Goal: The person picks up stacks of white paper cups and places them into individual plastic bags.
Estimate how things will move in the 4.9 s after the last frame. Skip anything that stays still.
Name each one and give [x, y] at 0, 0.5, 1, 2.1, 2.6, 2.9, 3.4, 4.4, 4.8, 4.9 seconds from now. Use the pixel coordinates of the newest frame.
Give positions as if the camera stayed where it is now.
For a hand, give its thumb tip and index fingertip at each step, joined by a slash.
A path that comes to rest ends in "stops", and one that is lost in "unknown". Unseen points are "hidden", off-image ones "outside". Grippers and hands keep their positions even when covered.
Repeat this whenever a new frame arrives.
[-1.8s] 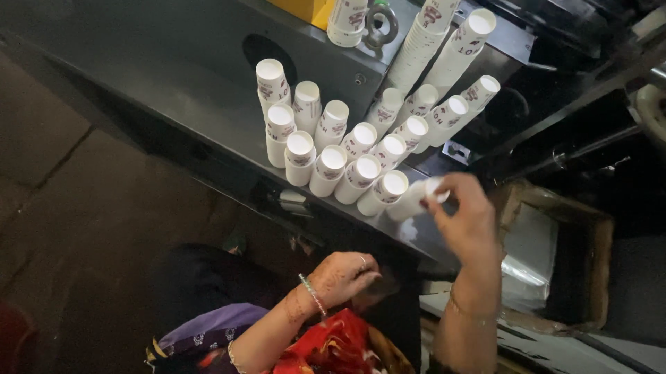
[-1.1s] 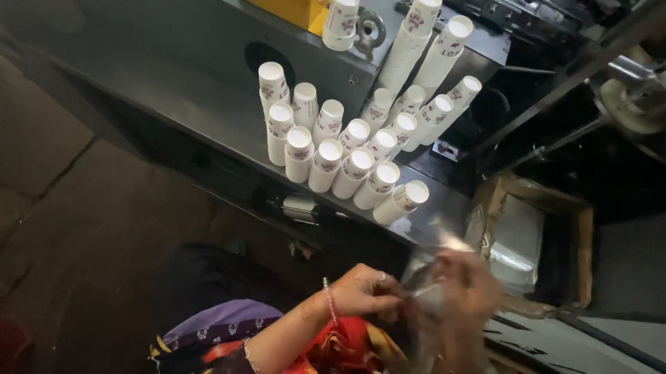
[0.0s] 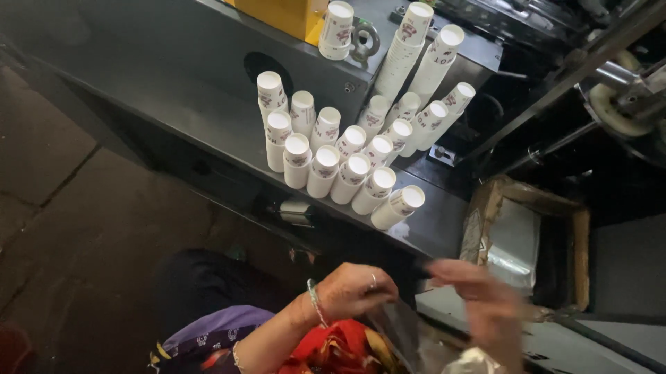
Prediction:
stack of white paper cups: [398, 208] [398, 208] [398, 208] [380, 290] [379, 327] [483, 363] hidden hidden hidden hidden
stack of white paper cups: [395, 137] [395, 137] [395, 137] [395, 137] [395, 137] [395, 137] [395, 137] [395, 137] [406, 164] [407, 202]
clear plastic bag: [408, 335] [384, 303] [423, 307] [379, 304] [377, 327] [481, 363] hidden hidden hidden hidden
left hand: [390, 300]/[393, 294] [370, 259]/[371, 260] [383, 276]/[386, 283] [371, 242]/[373, 238] [400, 308]/[397, 289] [401, 283]/[402, 281] [393, 271]/[392, 273] [395, 264]/[391, 264] [381, 282]/[383, 279] [379, 280]/[382, 278]
right hand: [486, 307]/[441, 282] [456, 332]/[418, 325] [419, 267]/[405, 275] [402, 238]/[401, 232] [432, 265]/[433, 268] [472, 330]/[479, 325] [493, 234]/[497, 228] [428, 202]/[433, 198] [409, 166]/[422, 154] [414, 203]/[429, 188]

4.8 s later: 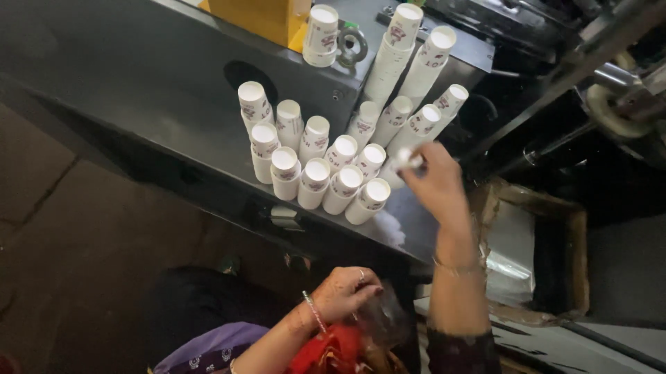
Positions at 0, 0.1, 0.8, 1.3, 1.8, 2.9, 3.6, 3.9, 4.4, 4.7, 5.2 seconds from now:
stack of white paper cups: [396, 167] [399, 207] [386, 213] [386, 213] [387, 222] [451, 357] hidden hidden hidden hidden hidden
stack of white paper cups: [415, 129] [415, 129] [415, 129] [415, 129] [415, 129] [415, 129] [415, 129] [415, 129] [415, 129] [415, 129] [410, 141]
clear plastic bag: [383, 317] [381, 314] [408, 317] [394, 299] [400, 225] [451, 357] hidden hidden hidden hidden hidden
clear plastic bag: hidden hidden hidden hidden hidden hidden [510, 240] [470, 298] [419, 302] [394, 291] [375, 298]
left hand: [375, 290]/[378, 286] [374, 288]/[377, 285] [379, 270]/[387, 262] [394, 287]/[390, 282] [364, 227]/[364, 226] [397, 298]/[398, 293] [395, 282]/[397, 284] [443, 258]/[438, 251] [405, 252]/[413, 258] [373, 244]/[375, 248] [374, 275]/[364, 279]
right hand: [400, 170]/[413, 157] [406, 208]/[421, 193] [420, 294]/[405, 301] [397, 247]/[395, 258] [404, 209]/[398, 211] [458, 348]/[467, 340] [511, 244]/[511, 233] [486, 291]/[478, 285] [441, 302]/[425, 302] [419, 279]/[408, 283] [419, 138]/[432, 132]

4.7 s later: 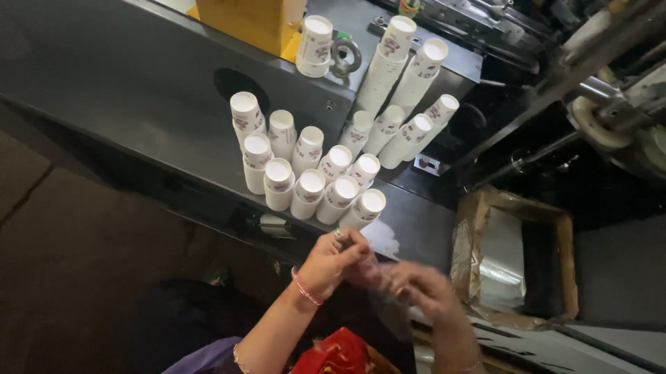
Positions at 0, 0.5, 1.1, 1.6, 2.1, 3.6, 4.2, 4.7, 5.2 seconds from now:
stack of white paper cups: [406, 140] [401, 146] [386, 219] [381, 217] [381, 217] [373, 355] hidden hidden hidden
clear plastic bag: [387, 296] [368, 303] [381, 322] [384, 312] [386, 300] [374, 357] hidden hidden hidden
clear plastic bag: hidden hidden hidden hidden hidden hidden hidden [488, 270] [389, 285]
left hand: [366, 249]/[367, 253] [367, 280]/[357, 284] [369, 293]/[369, 291] [369, 280]/[381, 269] [383, 308]/[378, 303] [403, 332]/[394, 312] [388, 293]/[389, 293] [399, 274]/[405, 273] [368, 254]/[377, 246]
right hand: [412, 283]/[400, 287] [410, 143]/[423, 138] [389, 223]/[408, 199] [393, 299]/[394, 296] [379, 271]/[380, 273] [403, 332]/[411, 324] [483, 243]/[492, 234] [507, 272]/[505, 268] [419, 294]/[423, 292]

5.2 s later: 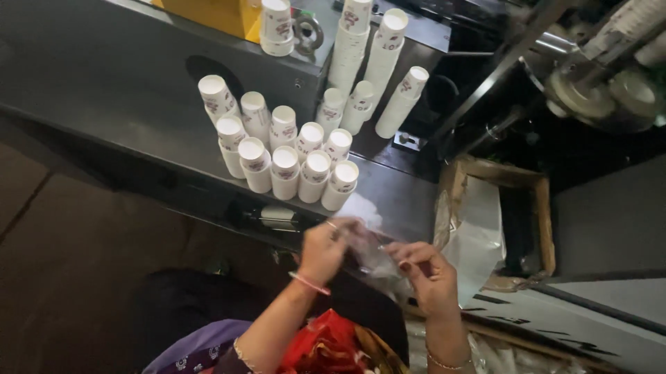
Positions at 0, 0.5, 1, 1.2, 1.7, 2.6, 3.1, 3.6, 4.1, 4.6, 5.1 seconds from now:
stack of white paper cups: [336, 148] [336, 148] [338, 141] [372, 166] [365, 195] [365, 195] [365, 195] [365, 195] [370, 215] [369, 317] [414, 301]
clear plastic bag: [375, 260] [357, 273] [360, 285] [358, 284] [362, 289] [382, 296] [376, 297] [396, 213] [375, 216] [370, 306] [415, 300]
clear plastic bag: [473, 249] [473, 249] [473, 249] [473, 249] [452, 264] [422, 322] [337, 314] [348, 280] [341, 283] [335, 293] [327, 310]
left hand: [354, 231]/[362, 223] [357, 242]/[357, 245] [350, 252]/[353, 250] [343, 252]/[346, 252] [348, 264]/[355, 256] [376, 277]/[388, 262] [365, 270]/[361, 274] [367, 208]/[376, 206] [344, 220]/[344, 217] [360, 241]/[367, 233] [376, 267]/[380, 259]
right hand: [403, 266]/[408, 264] [384, 277]/[386, 277] [345, 151]/[345, 137] [377, 166]/[377, 153] [453, 253]/[457, 234] [396, 285]/[380, 248] [377, 269]/[382, 269] [398, 176]/[398, 179] [376, 206]/[374, 202] [379, 247]/[375, 245] [419, 300]/[425, 284]

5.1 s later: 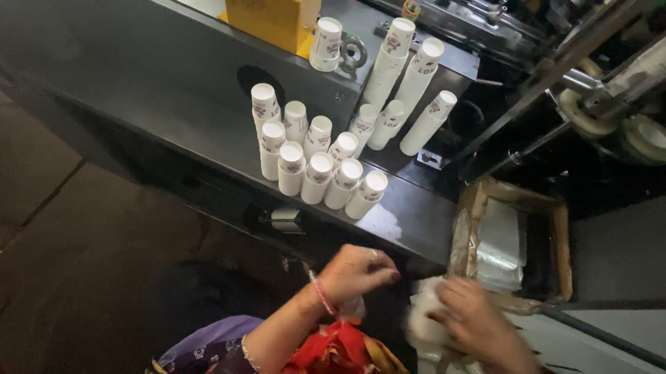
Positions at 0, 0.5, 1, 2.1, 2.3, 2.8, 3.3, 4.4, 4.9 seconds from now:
stack of white paper cups: [361, 127] [361, 127] [386, 195] [341, 222] [341, 222] [341, 222] [341, 222] [369, 274] [384, 311]
clear plastic bag: [352, 309] [340, 301] [331, 297] [374, 272] [399, 254] [386, 262] hidden [360, 292] [385, 312]
left hand: [393, 278]/[397, 270] [370, 265]/[371, 264] [357, 265]/[357, 263] [360, 257]/[369, 244] [349, 242]/[357, 238] [367, 267]/[365, 264] [383, 278]/[374, 278] [367, 237]/[368, 234] [395, 303]/[396, 278]
right hand: [431, 315]/[437, 300] [388, 147]/[394, 139] [401, 196]/[410, 188] [385, 254]/[379, 243] [406, 262]/[399, 262] [401, 261]/[397, 262] unknown

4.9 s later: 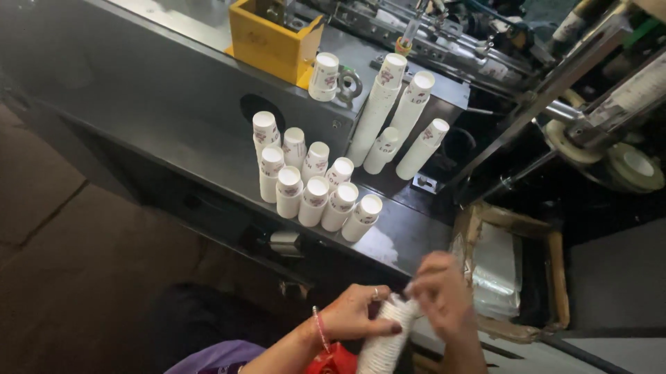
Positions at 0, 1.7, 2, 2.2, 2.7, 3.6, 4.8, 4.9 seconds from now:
long stack of white paper cups: hidden hidden [377, 224] [359, 245] [400, 230] [396, 211] [390, 241] [386, 241]
left hand: [396, 328]/[397, 302] [380, 217]/[381, 220] [284, 181]/[328, 175] [274, 201]/[296, 194] [362, 262]/[354, 243] [337, 247]/[347, 231] [347, 262]/[358, 246] [352, 263]/[363, 248]
right hand: [416, 292]/[416, 286] outside [427, 270]/[426, 245] [427, 249]/[425, 239] [390, 249]/[398, 209] [368, 231]/[376, 211] [388, 260]/[388, 245] [392, 258]/[395, 231]

